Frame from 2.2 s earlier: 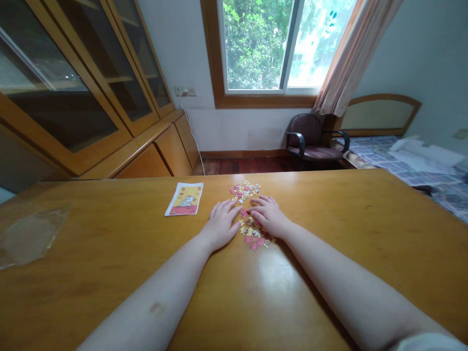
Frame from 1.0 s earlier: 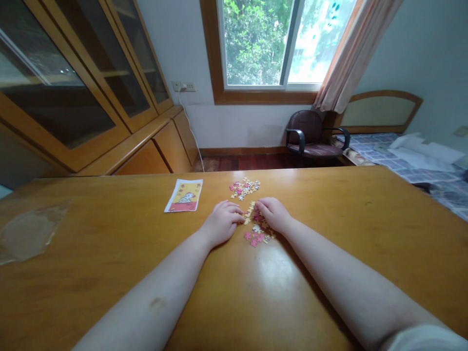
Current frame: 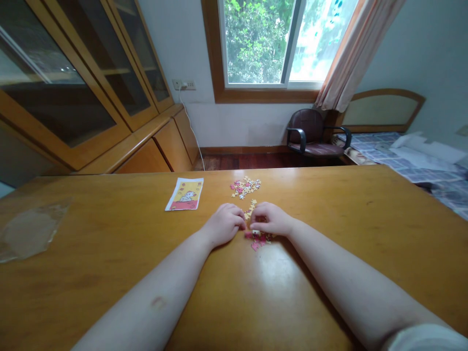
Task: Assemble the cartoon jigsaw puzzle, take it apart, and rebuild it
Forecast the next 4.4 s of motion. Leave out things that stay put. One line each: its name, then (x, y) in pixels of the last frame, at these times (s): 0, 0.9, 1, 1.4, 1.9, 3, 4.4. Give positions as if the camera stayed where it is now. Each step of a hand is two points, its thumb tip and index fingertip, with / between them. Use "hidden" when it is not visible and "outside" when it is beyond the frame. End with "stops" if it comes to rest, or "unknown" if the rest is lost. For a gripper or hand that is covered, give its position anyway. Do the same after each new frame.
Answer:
pink corner puzzle piece: hidden hidden hidden hidden (262, 242) (289, 227) (261, 259)
left hand: (241, 224)/(246, 231) (245, 230)/(249, 238) (245, 231)/(248, 240) (248, 242)/(262, 248) (249, 248)/(258, 254) (227, 204)/(232, 204) (239, 221)/(248, 218)
right hand: (250, 228)/(256, 229) (253, 222)/(257, 228) (252, 224)/(259, 230) (262, 196)/(261, 209) (264, 192)/(262, 206) (282, 222)/(288, 227) (252, 241)/(247, 205)

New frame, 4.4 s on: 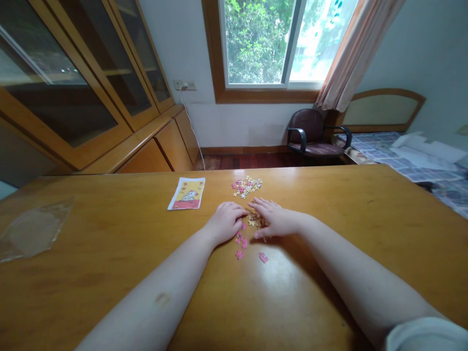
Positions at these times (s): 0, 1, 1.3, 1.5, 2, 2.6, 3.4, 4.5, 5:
pile of yellow puzzle pieces: (255, 220) (254, 225) (259, 224) (261, 224) hidden hidden (274, 206) stops
left hand: (240, 220)/(249, 217) (236, 208)/(240, 210) (235, 207)/(240, 210) (235, 208)/(240, 210) (235, 208)/(239, 209) (235, 209)/(240, 210) (235, 209)/(240, 210) (225, 208)/(229, 209) (229, 209)/(229, 212)
right hand: (253, 240)/(248, 204) (251, 241)/(239, 213) (246, 229)/(239, 216) (251, 217)/(246, 214) (250, 222)/(252, 199) (260, 204)/(258, 201) (281, 184)/(275, 188) (243, 232)/(234, 221) (236, 274)/(221, 251)

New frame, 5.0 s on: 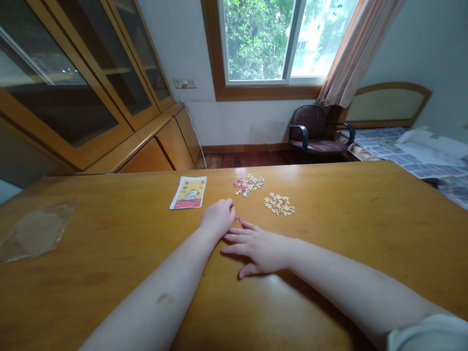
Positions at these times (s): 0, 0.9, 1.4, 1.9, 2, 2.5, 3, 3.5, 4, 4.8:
pink edge puzzle piece: hidden hidden hidden hidden hidden hidden hidden (247, 214) (237, 208) (239, 214)
left hand: (232, 208)/(231, 210) (239, 218)/(243, 223) (229, 204)/(236, 206) (235, 218)/(243, 216) (236, 219)/(242, 218) (238, 220)/(239, 218) (237, 207)/(238, 208) (245, 214)/(244, 214) (235, 207)/(237, 207) (238, 213)/(239, 213)
right hand: (239, 273)/(224, 250) (249, 226)/(253, 226) (241, 271)/(224, 242) (245, 235)/(247, 234) (245, 231)/(248, 229) (245, 230)/(246, 227) (249, 222)/(247, 223) (248, 213)/(250, 212) (243, 235)/(238, 223) (244, 235)/(239, 223)

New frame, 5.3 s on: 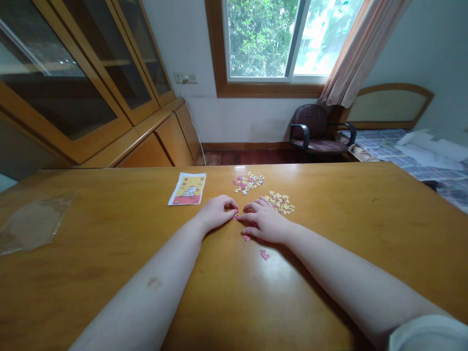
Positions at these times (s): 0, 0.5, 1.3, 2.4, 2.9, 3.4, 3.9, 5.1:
pink and white puzzle piece: hidden hidden hidden hidden (256, 226) (257, 226) (257, 227) (246, 212)
right hand: (241, 233)/(237, 220) (241, 234)/(237, 220) (241, 235)/(237, 220) (250, 220)/(254, 219) (260, 228)/(253, 227) (261, 230)/(255, 227) (262, 232)/(258, 227) (249, 214)/(247, 213)

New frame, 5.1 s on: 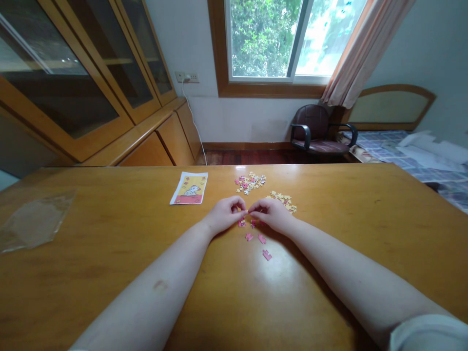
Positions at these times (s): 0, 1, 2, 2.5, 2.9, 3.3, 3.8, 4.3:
left hand: (247, 213)/(244, 212) (240, 214)/(242, 214) (244, 223)/(244, 215) (240, 208)/(239, 210) (294, 292)/(286, 275) (299, 314)/(281, 266) (291, 299)/(279, 264) (289, 296)/(279, 262)
right hand: (251, 215)/(249, 213) (248, 234)/(241, 224) (254, 214)/(252, 214) (258, 207)/(255, 203) (260, 209)/(256, 205) (260, 245)/(248, 230) (266, 229)/(261, 224) (265, 230)/(263, 230)

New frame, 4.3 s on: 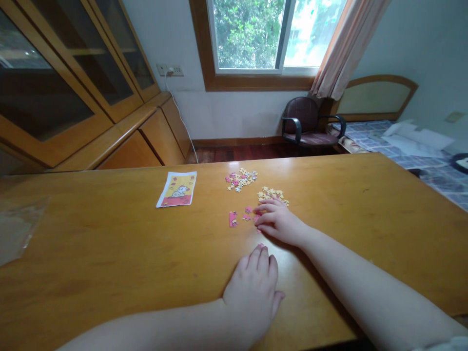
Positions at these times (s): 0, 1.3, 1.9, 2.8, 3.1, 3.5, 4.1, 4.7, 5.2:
pink corner puzzle piece: (260, 246) (256, 229) stops
pink puzzle piece: (258, 227) hidden hidden (270, 223) stops
small pink puzzle piece: (248, 210) (252, 208) (255, 212) (258, 223) (257, 223) (256, 221) (255, 227) stops
left hand: (284, 291)/(274, 257) (282, 278)/(270, 244) (281, 275)/(270, 241) stops
right hand: (259, 226)/(256, 227) (259, 217)/(250, 209) (261, 219)/(260, 220) (259, 223)/(261, 223) (258, 224)/(261, 223) (259, 220)/(256, 221) (256, 224)/(255, 228) (254, 226)/(256, 226) (265, 213)/(267, 217)

